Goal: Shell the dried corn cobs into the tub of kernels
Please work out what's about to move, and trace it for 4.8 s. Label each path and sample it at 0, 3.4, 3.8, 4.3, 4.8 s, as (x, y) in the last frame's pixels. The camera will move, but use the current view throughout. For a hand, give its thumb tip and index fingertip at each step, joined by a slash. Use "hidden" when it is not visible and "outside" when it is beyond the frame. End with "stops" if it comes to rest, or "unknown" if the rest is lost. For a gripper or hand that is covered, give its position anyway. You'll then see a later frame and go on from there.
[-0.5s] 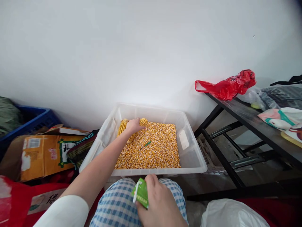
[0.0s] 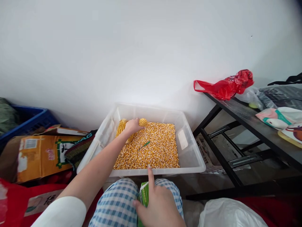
green-handled screwdriver: (145, 145) (154, 117) stops
left hand: (146, 127)/(138, 123) (146, 112)/(147, 114) (145, 111)/(146, 113) stops
right hand: (137, 203)/(151, 168) (155, 116)/(155, 117) (154, 116)/(154, 117) (153, 118)/(153, 117) (152, 119)/(152, 118)

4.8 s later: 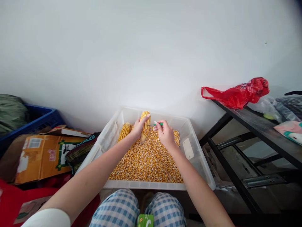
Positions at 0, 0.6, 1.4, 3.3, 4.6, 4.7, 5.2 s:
right hand: (157, 125)/(156, 124) (154, 127)/(154, 127) (153, 127)/(152, 129) (157, 125)/(153, 129) (161, 123)/(156, 126) stops

